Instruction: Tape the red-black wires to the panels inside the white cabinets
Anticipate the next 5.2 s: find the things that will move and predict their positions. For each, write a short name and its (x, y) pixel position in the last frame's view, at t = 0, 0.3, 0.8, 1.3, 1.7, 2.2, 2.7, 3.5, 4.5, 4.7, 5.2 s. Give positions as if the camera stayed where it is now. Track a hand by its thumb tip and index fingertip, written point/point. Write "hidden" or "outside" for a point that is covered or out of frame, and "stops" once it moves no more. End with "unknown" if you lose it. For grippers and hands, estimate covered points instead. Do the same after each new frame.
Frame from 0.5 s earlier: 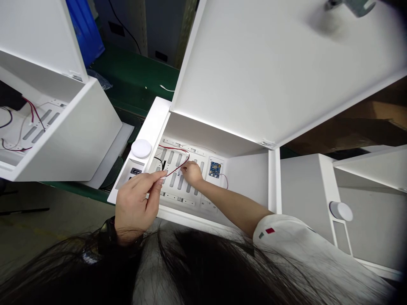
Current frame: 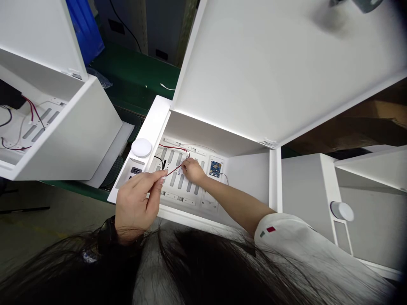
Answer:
right hand: (184, 167)/(182, 168) (183, 167)/(181, 168) (182, 168)/(181, 170) (183, 168)/(182, 170) (185, 169)/(182, 171) (182, 168)/(181, 170) (183, 168)/(182, 171) (183, 169)/(182, 170) (183, 167)/(181, 169) (184, 169)/(182, 171) (189, 184)/(186, 186)

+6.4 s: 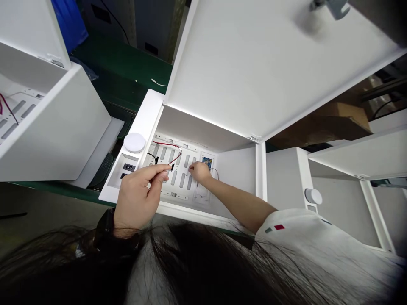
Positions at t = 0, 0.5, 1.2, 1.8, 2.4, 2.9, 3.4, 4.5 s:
left hand: (165, 175)/(170, 167) (167, 174)/(172, 167) (166, 174)/(172, 166) (165, 174)/(172, 167) (166, 174)/(172, 166) (165, 174)/(172, 167) (166, 174)/(171, 167) (169, 166)/(168, 166)
right hand: (191, 170)/(190, 172) (191, 170)/(190, 171) (192, 170)/(189, 171) (192, 169)/(191, 170) (190, 169)/(188, 170) (192, 168)/(190, 171) (191, 168)/(188, 168) (174, 167)/(174, 165)

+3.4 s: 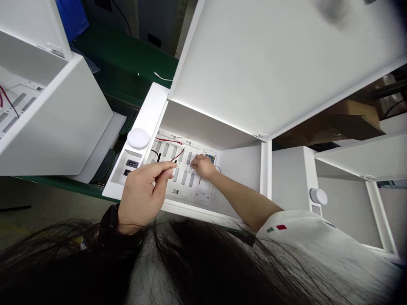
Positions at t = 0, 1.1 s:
left hand: (171, 172)/(176, 164) (174, 163)/(172, 163)
right hand: (194, 165)/(191, 165) (178, 164)/(178, 162)

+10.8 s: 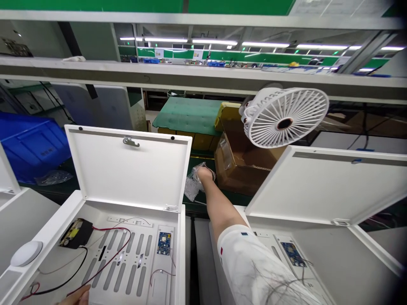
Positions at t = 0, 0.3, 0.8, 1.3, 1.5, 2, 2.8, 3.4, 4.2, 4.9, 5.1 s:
bunch of white tape strips: hidden hidden (208, 159) (210, 173) (186, 220) (58, 256) (60, 243) (62, 242) (8, 246) outside outside
clear plastic bag: hidden (195, 185) (197, 178) (186, 196) (186, 196) (186, 196) (186, 196) (186, 196) (186, 196) (186, 196) hidden
white tape strip: hidden hidden hidden hidden hidden hidden hidden (73, 234) (90, 238) (111, 243) (103, 246)

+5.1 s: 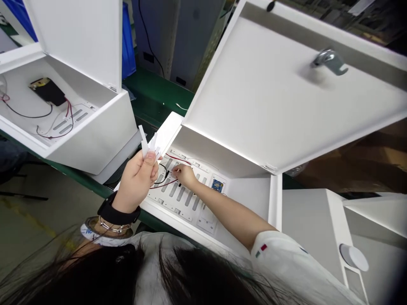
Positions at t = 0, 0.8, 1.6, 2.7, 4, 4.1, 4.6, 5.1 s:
bunch of white tape strips: (148, 144) (147, 144) (150, 144) (153, 146) (152, 147) (152, 147) (158, 151) (158, 151)
left hand: (155, 150)/(160, 158) (152, 148)/(160, 157) (156, 150)/(161, 157) (160, 152)/(159, 165) (160, 153)/(158, 165) (159, 153)/(158, 166) (163, 157)/(163, 169) (163, 158)/(164, 167)
right hand: (173, 173)/(172, 172) (171, 174)/(167, 174) (168, 174)/(168, 174) (175, 176)/(172, 175) (180, 180)/(175, 177) (183, 180)/(179, 180) (165, 159)/(166, 154) (178, 148)/(180, 150)

